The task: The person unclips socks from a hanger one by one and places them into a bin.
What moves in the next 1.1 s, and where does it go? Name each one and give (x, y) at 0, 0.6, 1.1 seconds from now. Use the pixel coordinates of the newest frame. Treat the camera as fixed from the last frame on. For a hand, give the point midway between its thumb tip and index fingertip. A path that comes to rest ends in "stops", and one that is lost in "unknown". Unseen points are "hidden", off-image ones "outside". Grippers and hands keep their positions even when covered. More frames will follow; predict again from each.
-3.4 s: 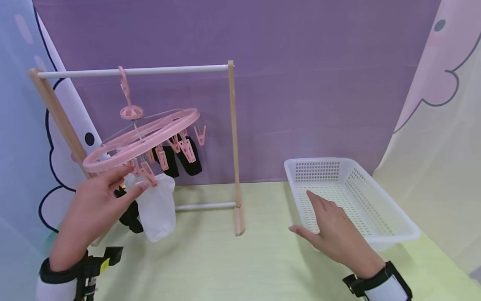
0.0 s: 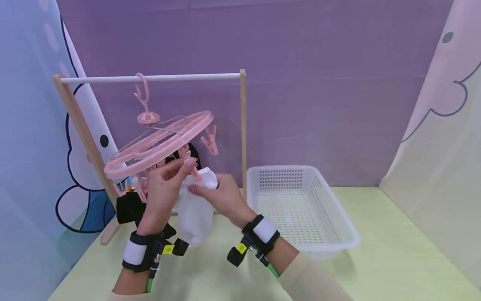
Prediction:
pink round clip hanger: (159, 144) (166, 144) (169, 143)
white sock: (195, 209) (214, 208) (268, 189)
right hand: (194, 185) (208, 183) (259, 167)

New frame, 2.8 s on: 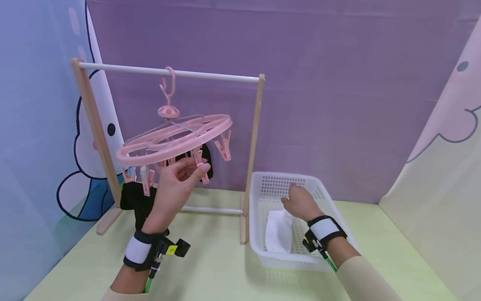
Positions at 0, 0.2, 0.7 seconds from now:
right hand: (278, 194) (256, 173) (171, 155)

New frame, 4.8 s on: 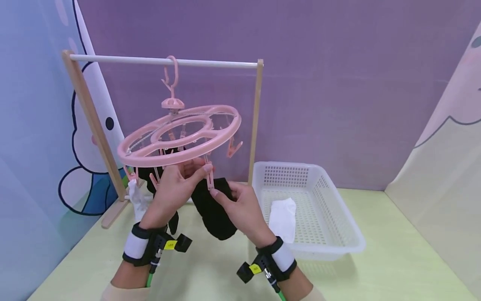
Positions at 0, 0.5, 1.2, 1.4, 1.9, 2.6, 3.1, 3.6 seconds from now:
black sock: (214, 210) (219, 207) (289, 197) (296, 203) (302, 219) (308, 226) (299, 225) (299, 225)
right hand: (209, 188) (217, 190) (287, 178) (292, 183) (298, 197) (307, 205) (280, 171) (173, 153)

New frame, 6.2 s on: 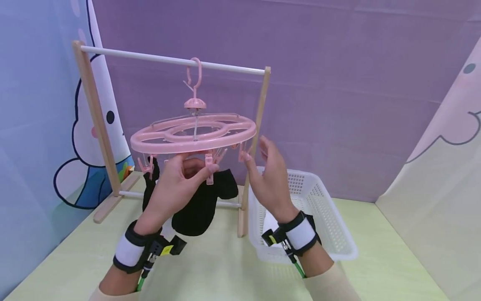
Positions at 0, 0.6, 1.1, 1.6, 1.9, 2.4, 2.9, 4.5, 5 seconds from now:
black sock: hidden (204, 212) (210, 212) (243, 203) (282, 189) (279, 214) (271, 213) (283, 210) (283, 210)

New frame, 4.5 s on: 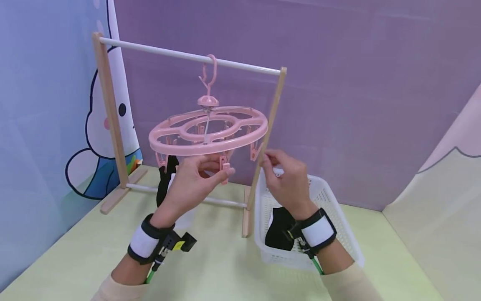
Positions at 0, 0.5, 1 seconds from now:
right hand: (257, 158) (188, 148) (200, 161)

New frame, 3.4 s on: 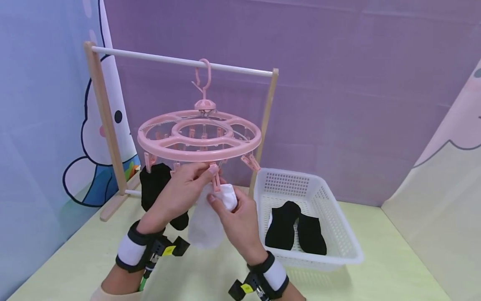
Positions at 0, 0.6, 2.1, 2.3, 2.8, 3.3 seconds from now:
white sock: (209, 217) (259, 205) (318, 230) stops
left hand: (218, 172) (218, 171) (221, 176) (223, 176) (227, 178) (223, 174)
right hand: (212, 191) (254, 183) (314, 210) (316, 207) (266, 173) (207, 158)

